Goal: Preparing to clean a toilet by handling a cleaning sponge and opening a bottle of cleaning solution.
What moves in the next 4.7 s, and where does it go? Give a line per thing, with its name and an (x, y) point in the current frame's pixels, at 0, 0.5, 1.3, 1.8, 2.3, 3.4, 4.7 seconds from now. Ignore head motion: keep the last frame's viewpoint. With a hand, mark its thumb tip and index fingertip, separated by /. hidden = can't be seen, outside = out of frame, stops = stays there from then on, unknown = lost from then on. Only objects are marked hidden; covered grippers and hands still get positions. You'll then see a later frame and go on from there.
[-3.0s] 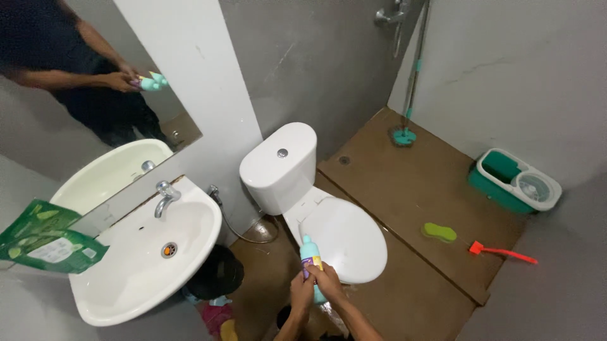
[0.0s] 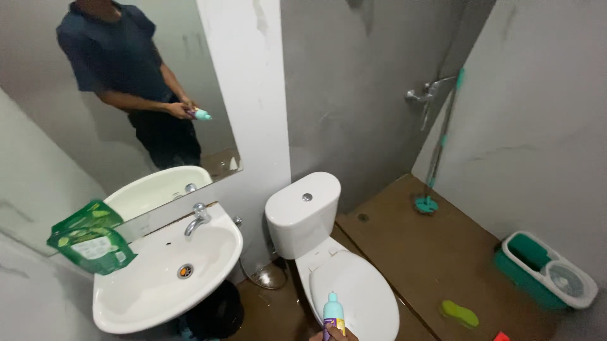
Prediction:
turquoise cleaner bottle with purple and yellow label: hidden (333, 332) (330, 333) (336, 330) (317, 323) (322, 318) (333, 320)

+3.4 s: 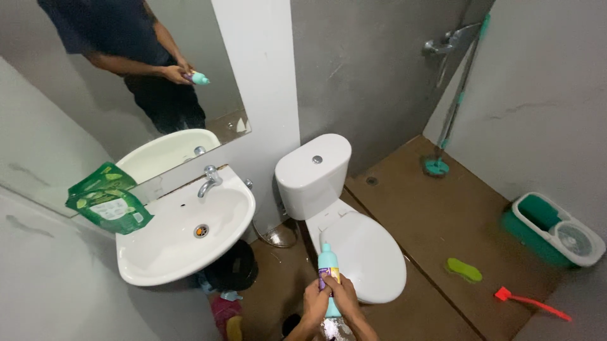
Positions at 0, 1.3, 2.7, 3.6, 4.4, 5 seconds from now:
turquoise cleaner bottle with purple and yellow label: (329, 280) (340, 283) (325, 289) (353, 299) (351, 297) (336, 299)
left hand: (330, 284)/(331, 281) (340, 288)/(342, 285) (325, 294)/(329, 292) (353, 302)/(354, 302) (351, 301)/(351, 301) (336, 302)/(337, 302)
right hand: (326, 275)/(324, 280) (338, 278)/(335, 282) (322, 284)/(317, 289) (351, 292)/(346, 294) (348, 291)/(344, 295) (331, 294)/(328, 300)

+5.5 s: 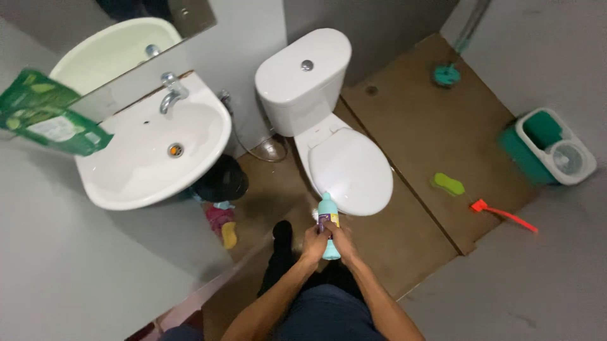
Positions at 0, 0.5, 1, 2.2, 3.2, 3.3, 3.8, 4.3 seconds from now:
turquoise cleaner bottle with purple and yellow label: (329, 225) (326, 229) (318, 230) (331, 236) (352, 244) (342, 240) (330, 236) (359, 262)
left hand: (329, 229)/(330, 228) (325, 233)/(328, 231) (319, 235)/(322, 233) (331, 241)/(331, 240) (349, 247)/(347, 245) (340, 243)/(338, 241) (331, 241)/(331, 240) (361, 265)/(356, 264)
right hand: (327, 221)/(322, 227) (322, 224)/(318, 228) (314, 227)/(311, 230) (330, 233)/(326, 236) (352, 238)/(346, 240) (342, 234)/(337, 237) (329, 232)/(324, 237) (361, 257)/(354, 258)

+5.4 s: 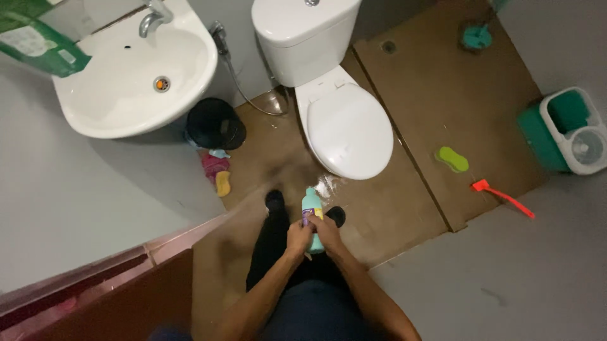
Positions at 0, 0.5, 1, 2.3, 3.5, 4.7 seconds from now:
turquoise cleaner bottle with purple and yellow label: (313, 220) (300, 231) (298, 260) (338, 260) (341, 271) (343, 245)
left hand: (312, 222)/(311, 223) (301, 232)/(301, 235) (299, 262)/(298, 263) (335, 260)/(334, 262) (340, 271)/(338, 271) (346, 246)/(341, 244)
right hand: (310, 215)/(307, 221) (296, 226)/(294, 230) (296, 256)/(292, 259) (336, 255)/(331, 257) (342, 266)/(335, 268) (343, 240)/(333, 242)

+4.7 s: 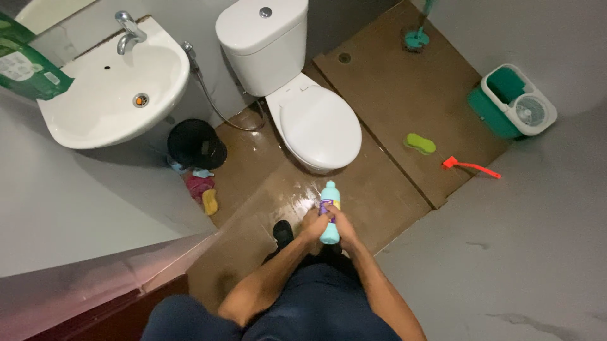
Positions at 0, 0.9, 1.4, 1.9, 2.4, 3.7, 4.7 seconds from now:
turquoise cleaner bottle with purple and yellow label: (330, 211) (301, 214) (333, 224) (312, 224) (308, 222) (312, 222) (305, 203)
left hand: (332, 212)/(328, 214) (303, 216)/(301, 217) (334, 224)/(329, 225) (312, 224)/(309, 227) (307, 222)/(306, 226) (311, 223)/(311, 228) (305, 206)/(307, 205)
right hand: (328, 204)/(320, 210) (295, 209)/(290, 216) (327, 217)/(320, 219) (304, 216)/(302, 221) (300, 216)/(298, 221) (304, 215)/(303, 221) (296, 198)/(294, 202)

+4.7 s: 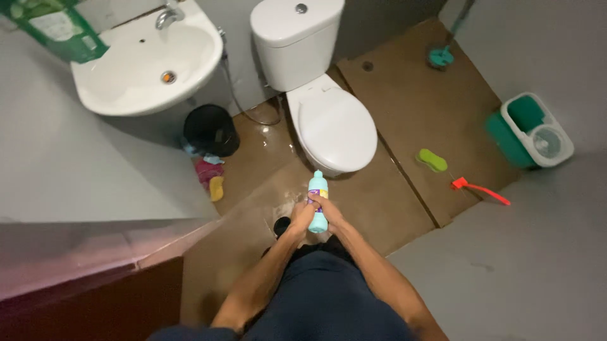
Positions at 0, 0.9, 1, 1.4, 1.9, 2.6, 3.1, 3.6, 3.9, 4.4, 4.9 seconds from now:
turquoise cleaner bottle with purple and yellow label: (318, 201) (346, 217) (344, 217) (321, 210) (321, 213) (333, 207) (366, 189) (379, 202) (373, 192) (362, 188) (367, 182)
left hand: (318, 203)/(319, 203) (345, 219)/(345, 221) (343, 219)/(342, 222) (320, 213)/(321, 215) (321, 215)/(321, 217) (332, 208)/(330, 213) (365, 189)/(364, 195) (378, 200)/(375, 202) (372, 192)/(372, 194) (362, 188)/(362, 193) (366, 180)/(368, 188)
right hand: (310, 194)/(308, 198) (340, 208)/(337, 211) (338, 208)/(335, 212) (314, 202)/(311, 207) (316, 204)/(311, 209) (330, 198)/(324, 202) (360, 183)/(356, 189) (377, 193)/(371, 196) (368, 185)/(363, 191) (358, 180)/(352, 185) (362, 174)/(359, 179)

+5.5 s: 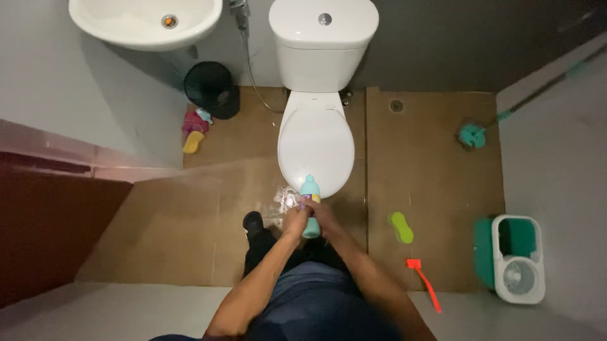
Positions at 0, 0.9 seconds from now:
turquoise cleaner bottle with purple and yellow label: (310, 205) (321, 196)
left hand: (309, 207)/(308, 210) (319, 198)/(320, 203)
right hand: (302, 199)/(299, 205) (315, 191)/(312, 197)

